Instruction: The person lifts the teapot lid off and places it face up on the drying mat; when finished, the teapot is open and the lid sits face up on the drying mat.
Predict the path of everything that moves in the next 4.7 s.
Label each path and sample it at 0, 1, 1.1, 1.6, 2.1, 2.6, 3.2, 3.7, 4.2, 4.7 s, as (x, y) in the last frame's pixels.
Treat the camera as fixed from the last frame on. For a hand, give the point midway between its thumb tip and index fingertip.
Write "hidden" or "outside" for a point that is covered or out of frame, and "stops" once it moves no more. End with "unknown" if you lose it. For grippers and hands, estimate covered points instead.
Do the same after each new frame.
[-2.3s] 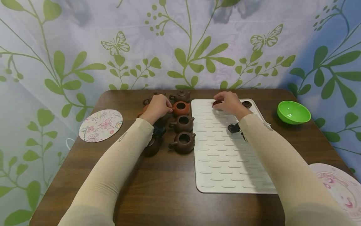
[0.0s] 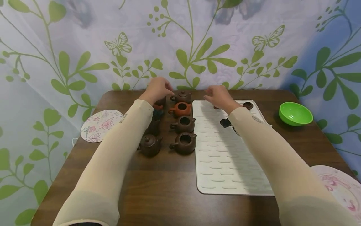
right hand: (207, 94) (183, 92) (184, 92) (184, 93) (183, 92) (183, 92) (184, 92) (185, 91) (185, 88) (184, 88)

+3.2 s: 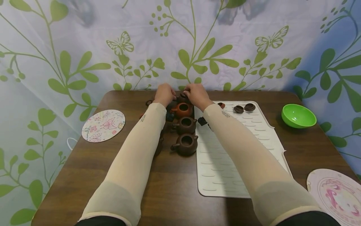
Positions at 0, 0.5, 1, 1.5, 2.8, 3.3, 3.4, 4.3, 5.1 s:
brown clay teapot lid: (183, 95) (184, 94) (186, 91) (188, 90) (213, 92) (220, 99) (220, 100) (230, 114) (230, 114)
right hand: (186, 92) (186, 92) (187, 88) (186, 88) (212, 92) (219, 99) (220, 100) (231, 116) (230, 114)

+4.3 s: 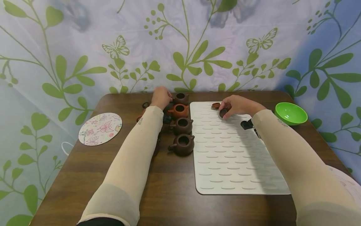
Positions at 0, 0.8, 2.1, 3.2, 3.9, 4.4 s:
left hand: (174, 98) (174, 99) (175, 98) (151, 114) (139, 141) (139, 146)
right hand: (225, 115) (225, 114) (213, 103) (169, 129) (144, 142) (147, 140)

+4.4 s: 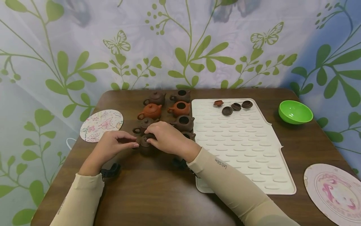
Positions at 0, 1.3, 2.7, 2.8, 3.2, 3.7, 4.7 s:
brown clay teapot lid: (147, 139) (147, 139) (146, 138) (146, 138) (145, 137) (143, 134) (157, 120)
right hand: (148, 137) (146, 140) (146, 138) (146, 137) (143, 136) (139, 130) (153, 120)

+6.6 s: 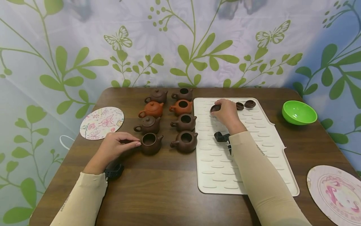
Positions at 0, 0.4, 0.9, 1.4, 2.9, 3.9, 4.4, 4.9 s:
left hand: (141, 144) (141, 144) (141, 145) (141, 145) (134, 127) (140, 126) stops
right hand: (216, 108) (216, 108) (218, 105) (219, 103) (180, 108) (146, 121) stops

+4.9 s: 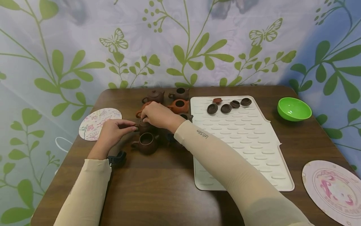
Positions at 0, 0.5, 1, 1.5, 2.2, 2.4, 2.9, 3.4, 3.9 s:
brown clay teapot lid: (145, 121) (145, 119) (145, 120) (144, 119) (145, 116) (146, 115) (150, 114) (155, 113) (163, 111)
right hand: (144, 121) (144, 118) (144, 118) (144, 117) (145, 111) (145, 110) (149, 113) (151, 113) (160, 110)

